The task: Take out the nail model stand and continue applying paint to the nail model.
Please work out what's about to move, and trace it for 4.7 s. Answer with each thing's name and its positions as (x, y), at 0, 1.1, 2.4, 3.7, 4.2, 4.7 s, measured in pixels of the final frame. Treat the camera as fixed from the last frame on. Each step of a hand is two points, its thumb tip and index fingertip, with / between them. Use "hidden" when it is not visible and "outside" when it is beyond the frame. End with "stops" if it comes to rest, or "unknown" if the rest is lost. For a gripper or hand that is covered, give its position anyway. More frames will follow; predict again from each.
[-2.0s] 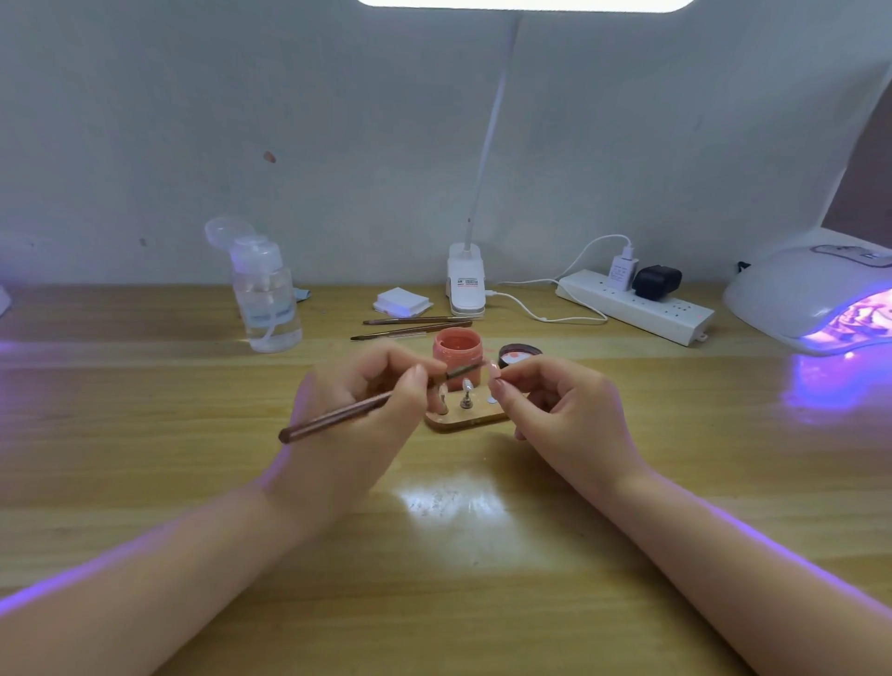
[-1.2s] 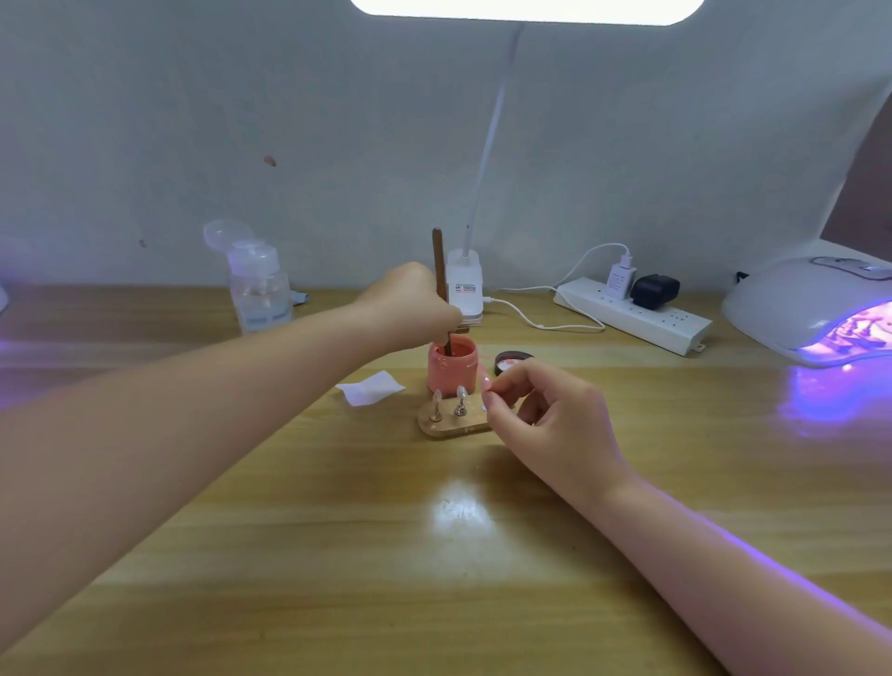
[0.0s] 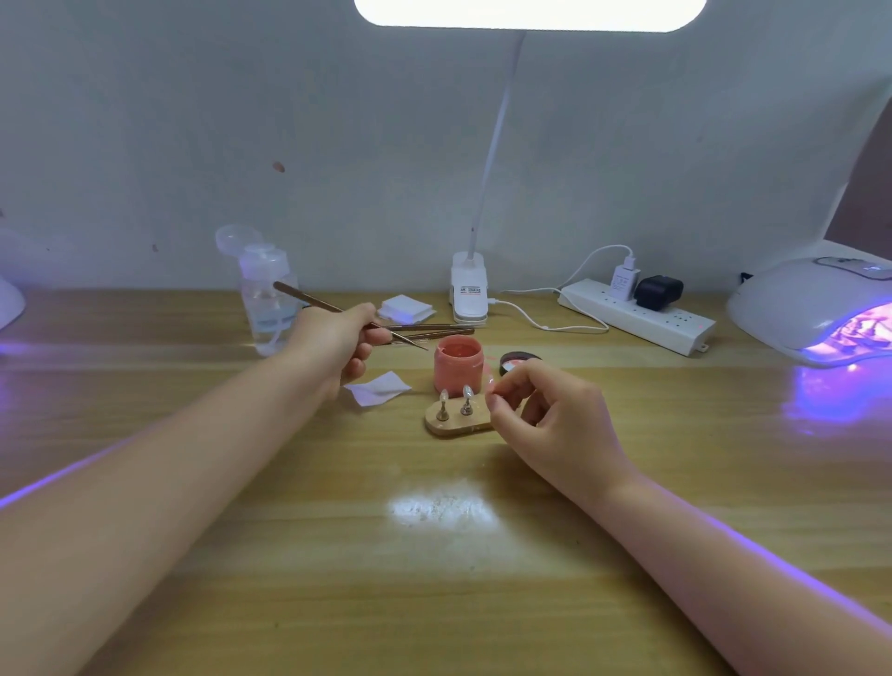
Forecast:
brown nail art brush: (351, 316) (405, 423) (403, 425) (408, 428) (401, 434) (402, 427)
left hand: (371, 309)/(379, 327) (446, 395)/(461, 389) (444, 398)/(460, 392) (450, 404)/(467, 398) (442, 405)/(465, 406) (444, 397)/(461, 398)

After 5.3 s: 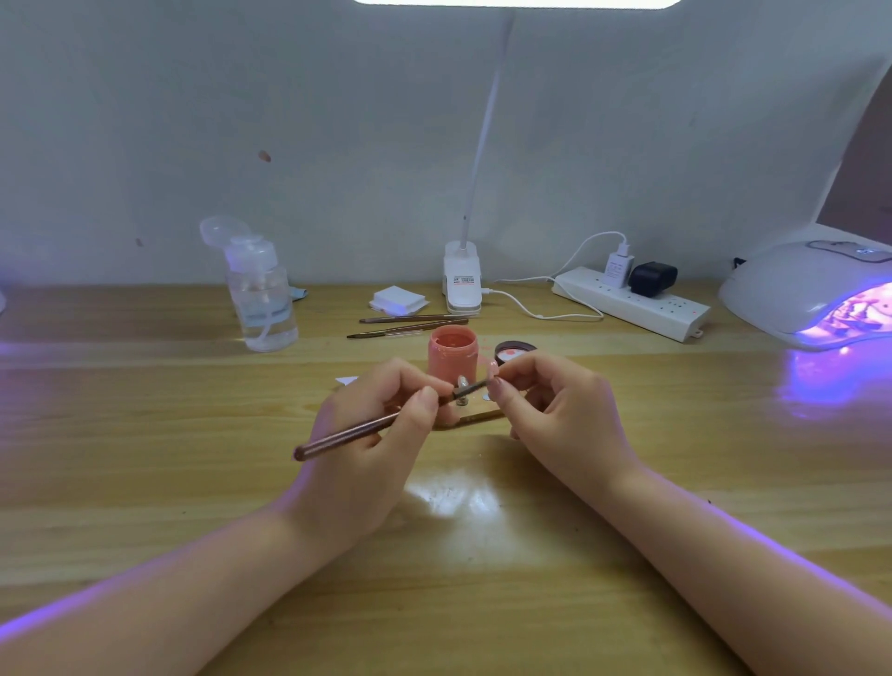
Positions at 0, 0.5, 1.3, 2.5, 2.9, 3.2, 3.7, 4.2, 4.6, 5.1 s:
brown nail art brush: (393, 418) (392, 426) (385, 417) (388, 415) (377, 405) (374, 374) (389, 382) stops
nail tip on small metal holder: (493, 372) (492, 373) (492, 374) (496, 369) (500, 367) (495, 372) (493, 374) (498, 391) stops
left hand: (435, 389)/(453, 392) (438, 398)/(460, 398) (426, 388)/(447, 391) (428, 388)/(448, 392) (421, 376)/(437, 390) (400, 353)/(419, 351) (421, 367)/(442, 363) (413, 363)/(432, 364) stops
right hand: (491, 382)/(493, 383) (492, 382)/(493, 384) (490, 383)/(492, 383) (493, 378)/(495, 381) (498, 377)/(499, 377) (494, 383)/(494, 387) (495, 386)/(498, 391) (497, 386)/(498, 392) (476, 405)/(482, 410) (471, 392)/(467, 398)

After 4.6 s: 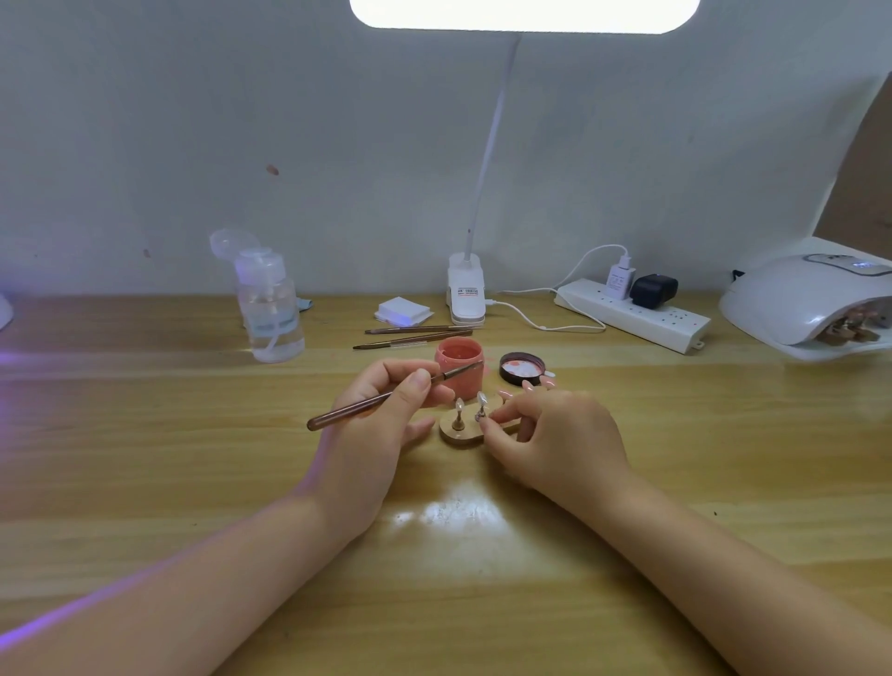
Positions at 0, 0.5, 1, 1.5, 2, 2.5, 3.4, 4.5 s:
brown nail art brush: (396, 394) (397, 391) (373, 343) (450, 288) (442, 296) (381, 298) (341, 296) (403, 456)
nail tip on small metal holder: (482, 407) (480, 404) (483, 409) (493, 407) (493, 408) (494, 407) (499, 399) (502, 395)
left hand: (422, 374)/(439, 374) (419, 372)/(437, 372) (417, 337)/(430, 335) (449, 300)/(440, 315) (448, 312)/(433, 324) (397, 296)/(400, 310) (375, 288)/(382, 300) (440, 427)/(467, 418)
right hand: (483, 417)/(489, 421) (478, 403)/(474, 409) (485, 414)/(489, 417) (486, 411)/(486, 417) (485, 414)/(482, 418) (486, 416)/(487, 416) (488, 407)/(490, 412) (496, 397)/(495, 403)

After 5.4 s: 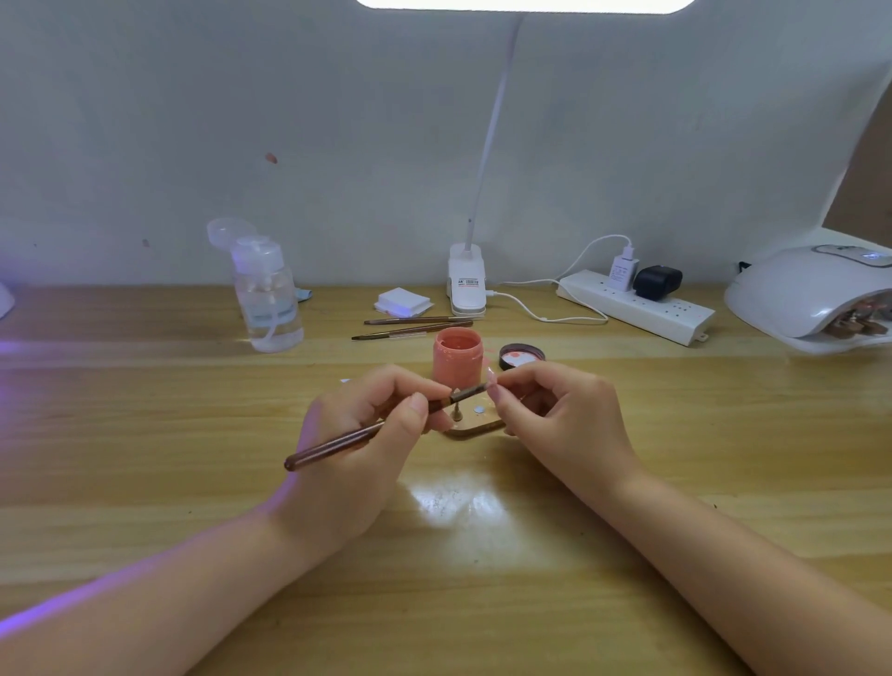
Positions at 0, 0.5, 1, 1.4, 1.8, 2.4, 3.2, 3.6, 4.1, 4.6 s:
brown nail art brush: (386, 425) (386, 413) (401, 419) (374, 356) (422, 267) (426, 287) (361, 303) (362, 312) (361, 319) (366, 336)
left hand: (420, 398)/(450, 396) (421, 390)/(445, 372) (435, 397)/(461, 375) (418, 342)/(439, 344) (439, 278)/(429, 297) (453, 301)/(435, 317) (380, 294)/(386, 314) (384, 304)/(395, 320) (381, 309)/(391, 324) (404, 329)/(417, 318)

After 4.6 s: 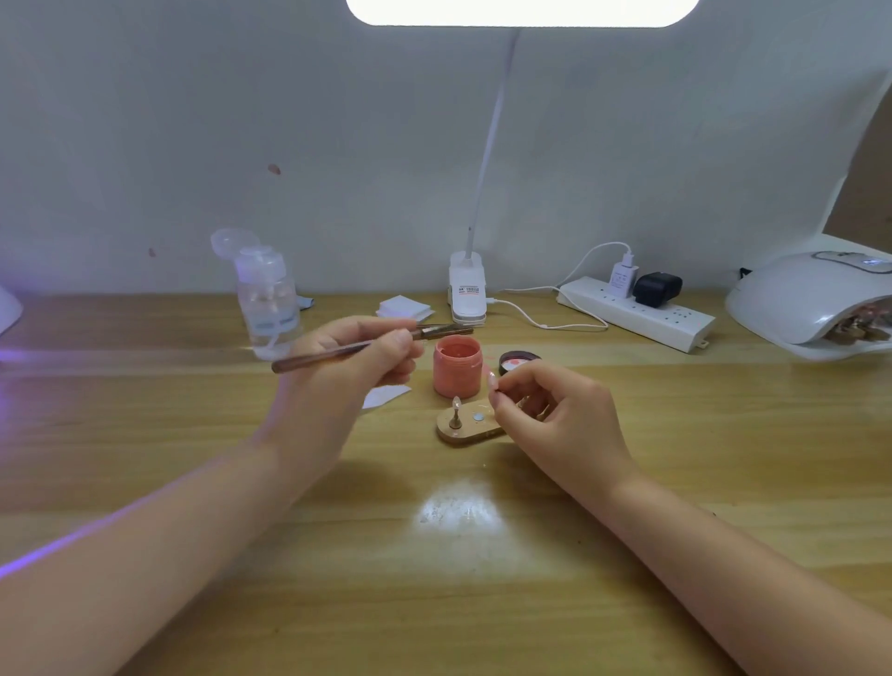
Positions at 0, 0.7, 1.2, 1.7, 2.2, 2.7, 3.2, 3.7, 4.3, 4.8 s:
brown nail art brush: (365, 346) (398, 440) (400, 442) (399, 429) (405, 438) (394, 444) (388, 431) (392, 417) (392, 425) (396, 427)
left hand: (403, 338)/(416, 327) (434, 417)/(459, 406) (436, 417)/(459, 402) (440, 406)/(460, 401) (442, 417)/(462, 399) (434, 421)/(460, 413) (425, 408)/(453, 408) (425, 400)/(448, 385) (429, 401)/(447, 388) (435, 409)/(456, 396)

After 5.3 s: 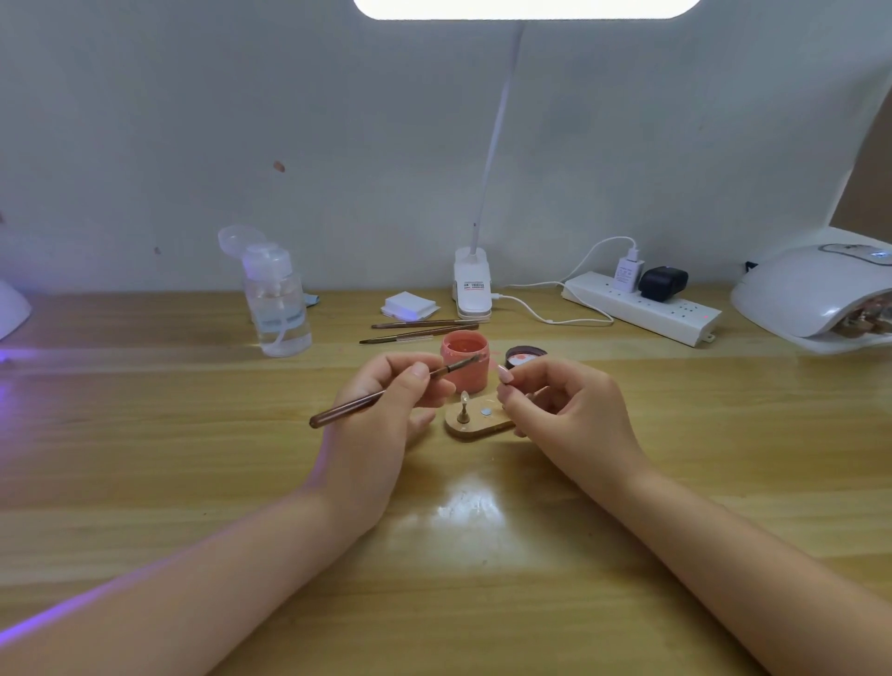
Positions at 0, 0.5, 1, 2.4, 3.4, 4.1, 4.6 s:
brown nail art brush: (399, 389) (406, 394) (402, 390) (401, 321) (442, 294) (365, 302) (357, 308)
nail tip on small metal holder: (505, 378) (496, 382) (492, 399) (499, 387) hidden hidden hidden
nail tip on small metal holder: (464, 407) (464, 407) (464, 407) (484, 409) (485, 401) (486, 394) (489, 389)
left hand: (419, 368)/(444, 368) (429, 372)/(450, 368) (424, 367)/(441, 362) (427, 312)/(432, 315) (445, 305)/(439, 318) (377, 305)/(386, 308) (379, 300)/(386, 300)
right hand: (500, 387)/(501, 392) (491, 389)/(495, 396) (490, 401)/(486, 405) (486, 411)/(489, 413) (489, 410)/(484, 408) (491, 405)/(484, 401) (492, 401)/(486, 398)

